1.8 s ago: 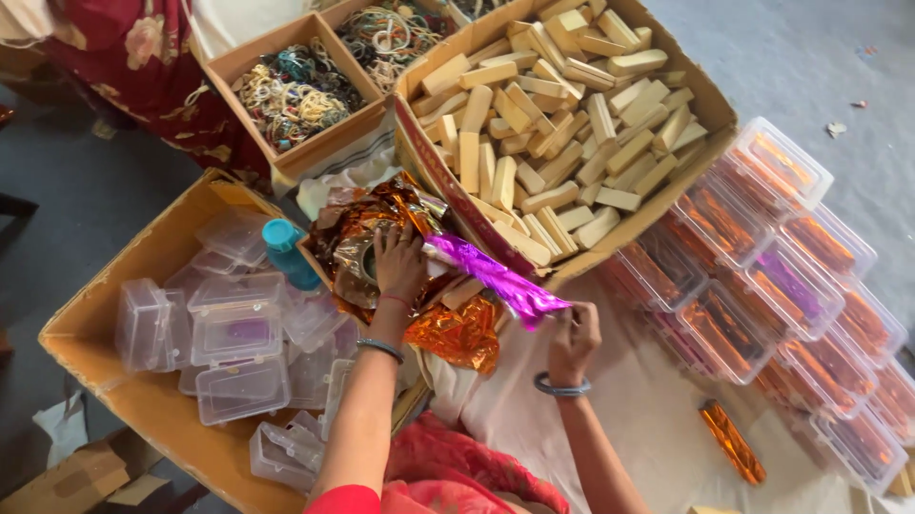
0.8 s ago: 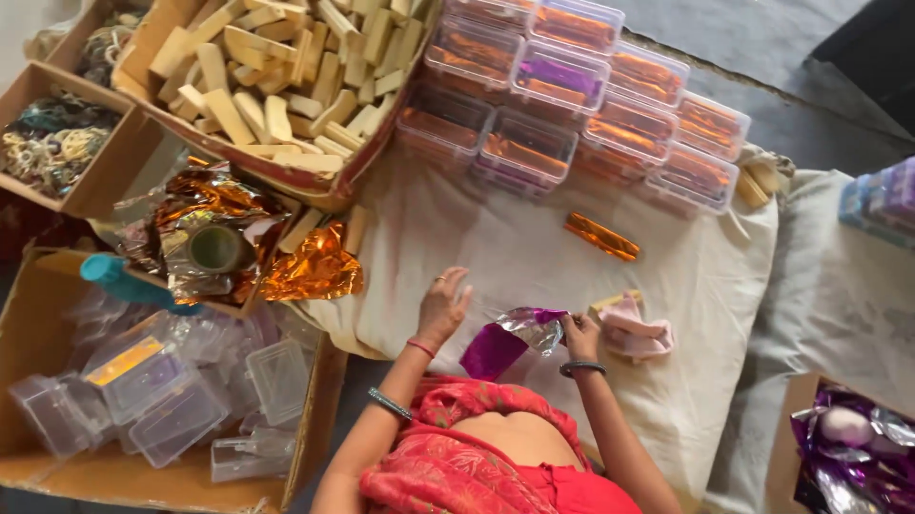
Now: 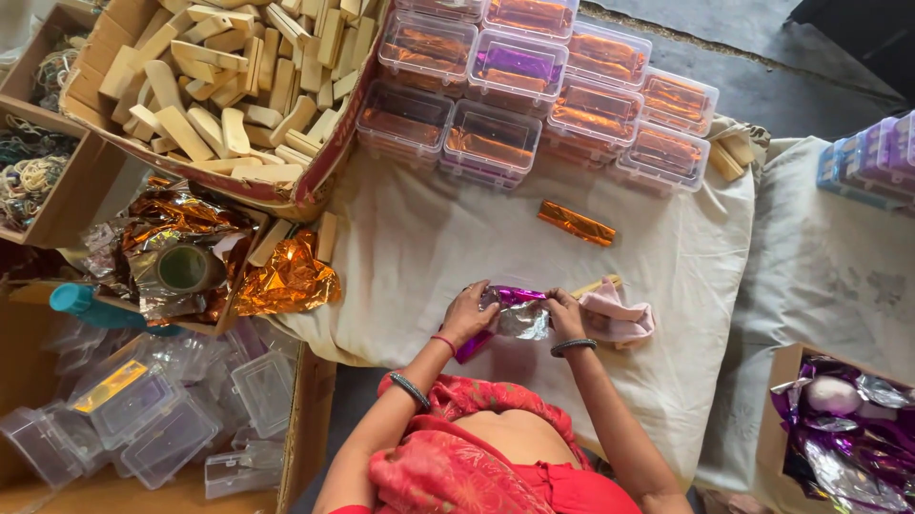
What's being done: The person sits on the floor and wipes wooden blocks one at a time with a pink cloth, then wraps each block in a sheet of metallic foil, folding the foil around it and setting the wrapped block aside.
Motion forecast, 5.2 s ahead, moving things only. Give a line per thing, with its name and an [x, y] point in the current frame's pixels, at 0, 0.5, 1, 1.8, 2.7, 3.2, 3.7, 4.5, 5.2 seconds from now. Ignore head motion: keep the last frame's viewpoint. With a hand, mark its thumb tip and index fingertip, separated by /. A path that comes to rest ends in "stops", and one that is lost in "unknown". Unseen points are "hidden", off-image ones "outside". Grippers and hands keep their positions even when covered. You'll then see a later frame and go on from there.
purple and silver foil sheet: [512, 314] [512, 312] [502, 314] [510, 291] [506, 303] [522, 302] [512, 289] [510, 292] [517, 302]
left hand: [496, 304]/[488, 281] [496, 298]/[494, 289] [485, 277]/[482, 278] [507, 305]/[513, 281] [508, 318]/[510, 290] [529, 319]/[536, 282] [518, 317]/[523, 295] [516, 313]/[520, 292] [534, 327]/[548, 292]
right hand: [543, 300]/[540, 297] [548, 289]/[546, 285] [545, 287]/[542, 289] [535, 268]/[542, 264] [514, 329]/[517, 323] [541, 336]/[542, 339] [518, 325]/[516, 311] [521, 313]/[525, 295] [545, 314]/[549, 295]

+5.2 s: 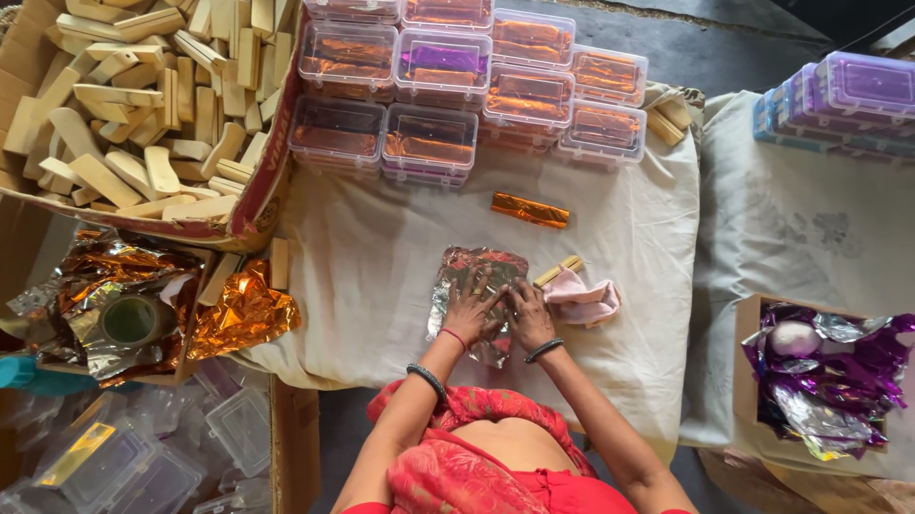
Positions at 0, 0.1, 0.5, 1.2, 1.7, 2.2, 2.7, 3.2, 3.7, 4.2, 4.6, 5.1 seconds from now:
purple and silver foil sheet: [479, 297] [474, 295] [474, 294] [475, 298] [468, 292] stops
small stack of wooden blocks: [559, 270] [559, 270] [558, 272] [540, 287] [468, 313] [466, 312] [478, 289] [482, 288] [492, 272] [493, 262] [479, 258] [477, 260]
pink cloth: [582, 297] [582, 297] [615, 285] [589, 314] stops
left hand: [499, 320]/[508, 283] [500, 323]/[507, 284] [502, 322]/[501, 287] [507, 320]/[506, 281] [494, 317]/[500, 290] [491, 315]/[499, 287] [486, 318]/[489, 287] [486, 316]/[488, 286] [479, 332]/[482, 287] stops
right hand: [506, 306]/[508, 286] [515, 305]/[515, 292] [572, 279]/[567, 258] [542, 302]/[550, 291] [472, 329]/[476, 313] [469, 320]/[476, 303] [482, 301]/[489, 288] [486, 304]/[493, 283] [499, 290]/[503, 267] [503, 281]/[505, 259] [490, 274]/[488, 252] [491, 275]/[488, 254]

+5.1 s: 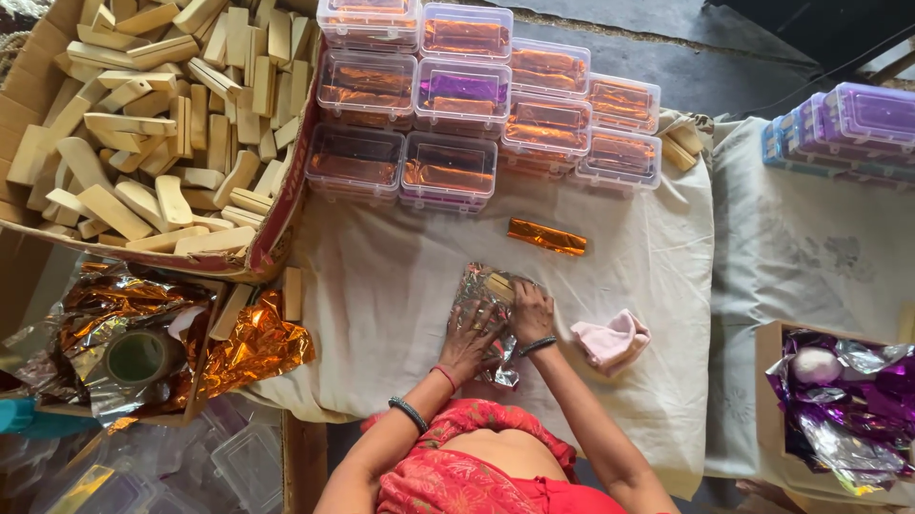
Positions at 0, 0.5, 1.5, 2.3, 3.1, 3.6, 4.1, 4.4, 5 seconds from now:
purple and silver foil sheet: [489, 321] [494, 328] [497, 344] [517, 330] [512, 330] [516, 324] [517, 328] [511, 328] [501, 326]
small stack of wooden blocks: [500, 288] [491, 292] [504, 296] [521, 292] [518, 303] hidden hidden hidden hidden
left hand: [501, 360]/[506, 320] [499, 357]/[496, 320] [489, 307]/[494, 291] [502, 305]/[504, 284] [502, 303]/[509, 287] [511, 302]/[517, 294] [502, 300]/[507, 297] [497, 300]/[501, 297] [487, 267]/[477, 267]
right hand: [513, 303]/[509, 282] [508, 307]/[496, 287] [521, 292]/[529, 274] [541, 281]/[540, 278] [538, 316]/[535, 306] [540, 324]/[541, 306] [551, 337]/[549, 330] [539, 309]/[545, 305] [529, 312]/[538, 301]

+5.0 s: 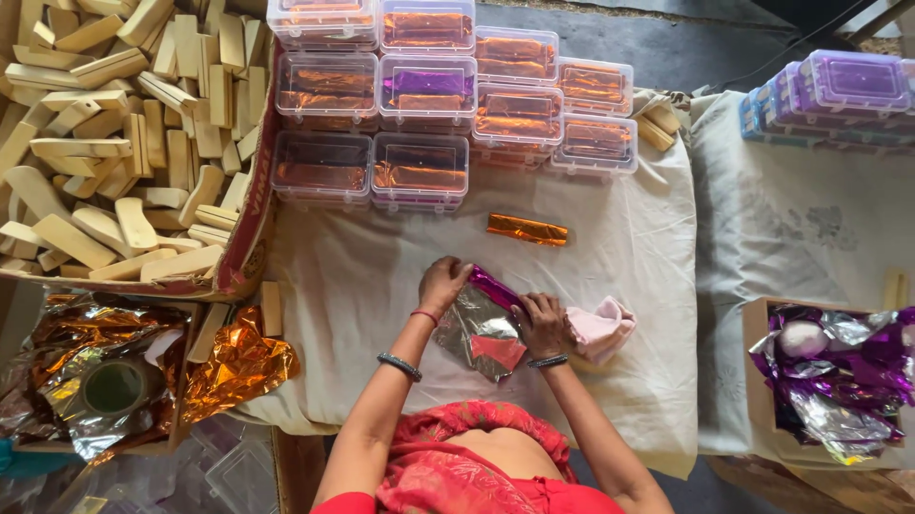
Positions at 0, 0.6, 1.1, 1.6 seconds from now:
left hand: [467, 264]/[457, 264] [474, 274]/[468, 273] [474, 281]/[467, 279] [467, 289]/[461, 275]

